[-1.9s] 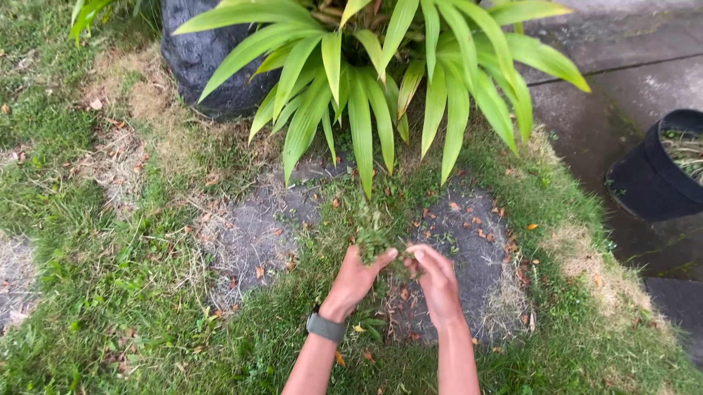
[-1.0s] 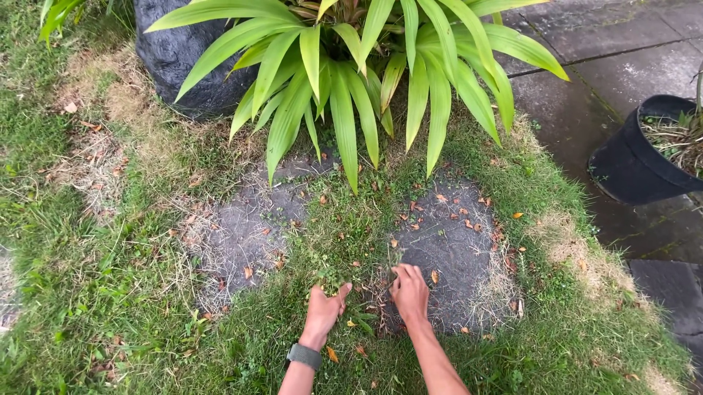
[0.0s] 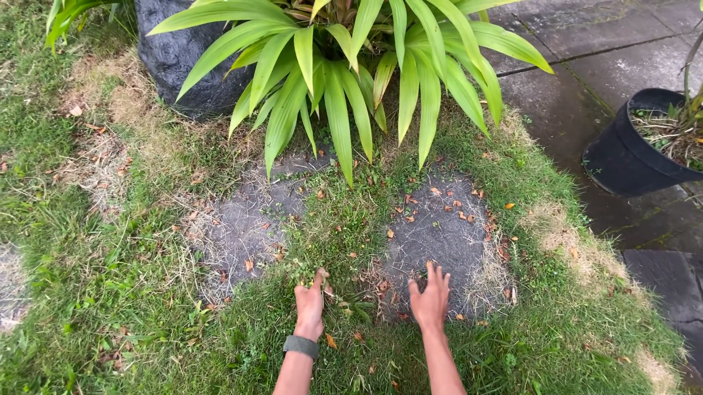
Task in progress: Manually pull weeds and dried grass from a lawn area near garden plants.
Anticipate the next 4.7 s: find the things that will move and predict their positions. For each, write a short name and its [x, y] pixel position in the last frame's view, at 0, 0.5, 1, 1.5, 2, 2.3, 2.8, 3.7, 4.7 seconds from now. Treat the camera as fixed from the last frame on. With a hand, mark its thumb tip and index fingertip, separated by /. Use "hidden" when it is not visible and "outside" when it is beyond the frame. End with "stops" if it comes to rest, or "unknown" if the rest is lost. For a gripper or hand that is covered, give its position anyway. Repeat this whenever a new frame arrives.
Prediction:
bunch of weeds and dried grass: [309, 275] [317, 278] [364, 284] [338, 281] [309, 279] [293, 274] [274, 278] [250, 280] [248, 305]
left hand: [319, 274]/[320, 292] [331, 282]/[336, 290] [378, 292]/[381, 298] [354, 280]/[358, 289] [328, 276]/[334, 285] [308, 269]/[309, 279] [289, 269]/[296, 270] [265, 270]/[276, 268] [272, 300]/[278, 301]
right hand: [412, 281]/[429, 264] [381, 296]/[377, 290] [411, 268]/[408, 257] [368, 285]/[363, 267] [353, 250]/[355, 239] [360, 245]/[357, 241] [341, 259]/[349, 247] [360, 255]/[358, 247] [356, 260]/[352, 253]

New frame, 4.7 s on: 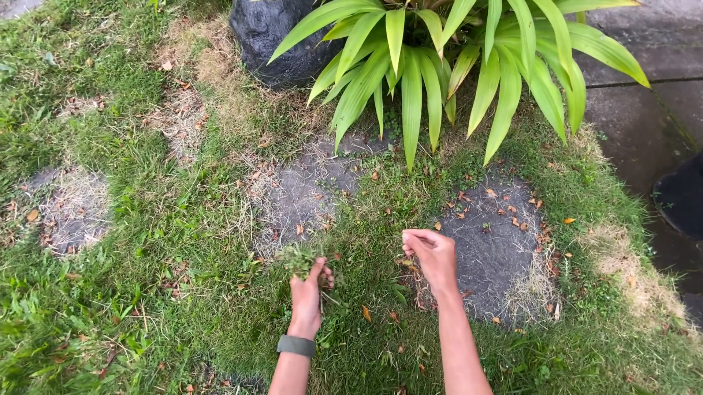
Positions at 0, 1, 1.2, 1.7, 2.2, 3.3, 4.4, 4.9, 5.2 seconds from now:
bunch of weeds and dried grass: [300, 262] [323, 254] [318, 258] [341, 249] [301, 242] [329, 259] [336, 253] [284, 251] [286, 250]
left hand: [322, 262]/[326, 265] [343, 252]/[344, 264] [338, 256]/[339, 267] [361, 252]/[361, 258] [321, 237]/[321, 245] [346, 258]/[345, 258] [349, 250]/[362, 256] [298, 242]/[305, 249] [302, 243]/[308, 250]
right hand: [405, 239]/[402, 232] [386, 298]/[386, 282] [395, 282]/[388, 280] [368, 263]/[366, 266] [377, 289]/[383, 267] [390, 258]/[394, 245] [368, 257]/[365, 255] [385, 245]/[393, 227] [387, 261]/[385, 256]

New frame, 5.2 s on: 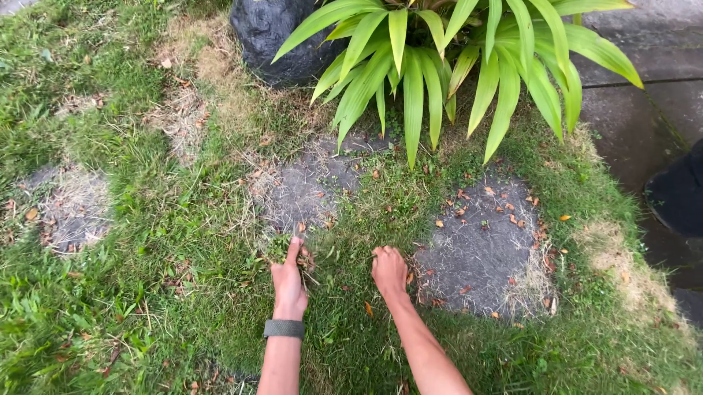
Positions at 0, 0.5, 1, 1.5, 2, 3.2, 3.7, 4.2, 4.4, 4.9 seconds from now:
bunch of weeds and dried grass: [280, 249] [320, 228] [304, 166] [354, 154] [370, 183] [308, 134] [305, 131] [298, 163] [295, 149] [256, 142]
left hand: [296, 242]/[301, 248] [331, 228]/[340, 236] [319, 163]/[317, 179] [364, 159]/[362, 169] [375, 186]/[372, 190] [322, 140]/[322, 150] [316, 138]/[313, 152] [306, 165]/[304, 173] [305, 156]/[296, 168] [267, 143]/[261, 156]
right hand: [380, 261]/[378, 256] [346, 231]/[340, 225] [359, 173]/[361, 166] [382, 204]/[385, 197] unknown

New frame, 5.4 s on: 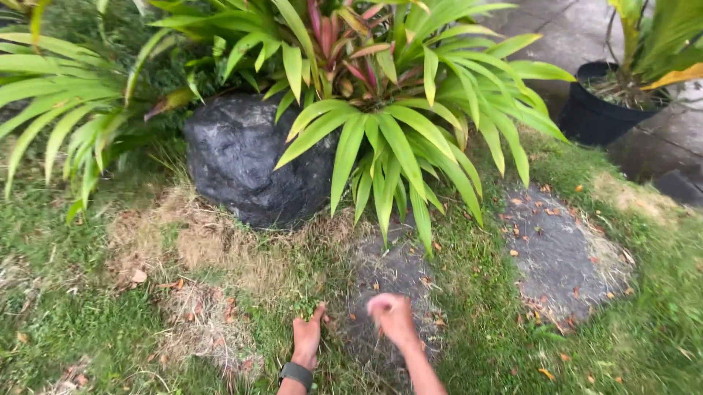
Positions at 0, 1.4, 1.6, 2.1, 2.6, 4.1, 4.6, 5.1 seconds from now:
bunch of weeds and dried grass: [305, 306] [290, 298] [321, 301] [274, 306] [249, 319] [277, 292] [270, 302] [221, 318]
left hand: [326, 306]/[331, 316] [308, 293]/[304, 307] [336, 295]/[337, 302] [295, 307]/[295, 301] [269, 314]/[261, 331] [297, 286]/[294, 305] [288, 297]/[284, 315] [245, 311]/[246, 322]
right hand: [374, 307]/[367, 308] [353, 298]/[350, 291] [349, 295]/[343, 287] [355, 295]/[356, 279] [336, 327]/[325, 326] [357, 279]/[359, 278] [323, 298]/[321, 297] [277, 298]/[277, 286]

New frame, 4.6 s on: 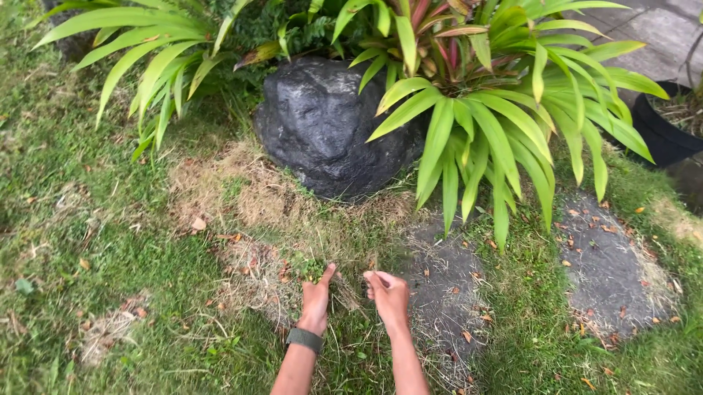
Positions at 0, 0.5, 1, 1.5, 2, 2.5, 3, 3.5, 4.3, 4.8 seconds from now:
bunch of weeds and dried grass: [313, 269] [268, 275] [294, 253] [307, 240] [327, 232] [284, 224] [232, 241] [246, 237] [260, 246] [268, 251]
left hand: [332, 268]/[323, 284] [292, 274]/[289, 284] [314, 248]/[306, 269] [323, 240]/[312, 257] [340, 225]/[345, 239] [298, 219]/[298, 223] [252, 242]/[248, 255] [267, 236]/[274, 245] [319, 255]/[313, 238] [286, 259]/[285, 256]
right hand: [368, 276]/[365, 274] [323, 267]/[323, 255] [342, 282]/[343, 273] [360, 261]/[357, 259] [341, 232]/[340, 225] [363, 249]/[371, 237] [352, 240]/[347, 241] [270, 248]/[270, 237] [360, 310]/[356, 299] [320, 256]/[315, 254]

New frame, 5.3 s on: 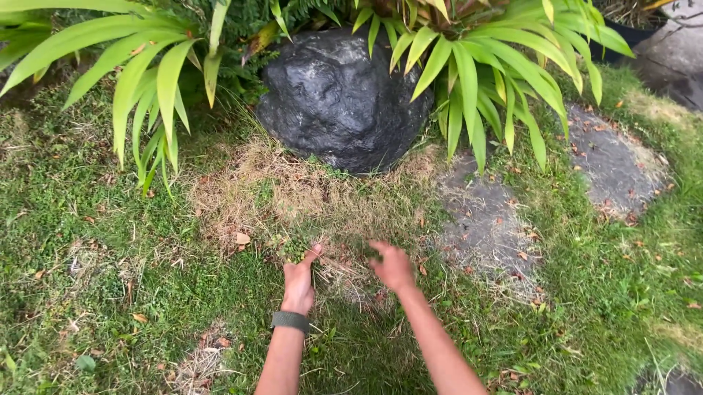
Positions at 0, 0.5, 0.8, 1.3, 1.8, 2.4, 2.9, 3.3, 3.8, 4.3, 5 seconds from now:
bunch of weeds and dried grass: [297, 249] [302, 251] [304, 253] [312, 261] [294, 252] [276, 253] [283, 252] [281, 256] [295, 256] [303, 251] [306, 254]
left hand: [321, 248]/[302, 258] [325, 251]/[315, 258] [326, 253]/[318, 261] [335, 260]/[328, 269] [307, 247]/[316, 250] [295, 247]/[298, 259] [304, 247]/[300, 262] [303, 249]/[297, 265] [315, 257]/[311, 259] [320, 250]/[303, 250] [323, 258]/[311, 263]
right hand: [370, 262]/[368, 245] [379, 281]/[373, 275] [395, 254]/[390, 258] [397, 229]/[392, 225] [320, 254]/[315, 250] [382, 261]/[379, 254] [396, 251]/[393, 247] [406, 255]/[402, 250] [411, 228]/[408, 225] [371, 260]/[367, 254] [382, 282]/[382, 279]

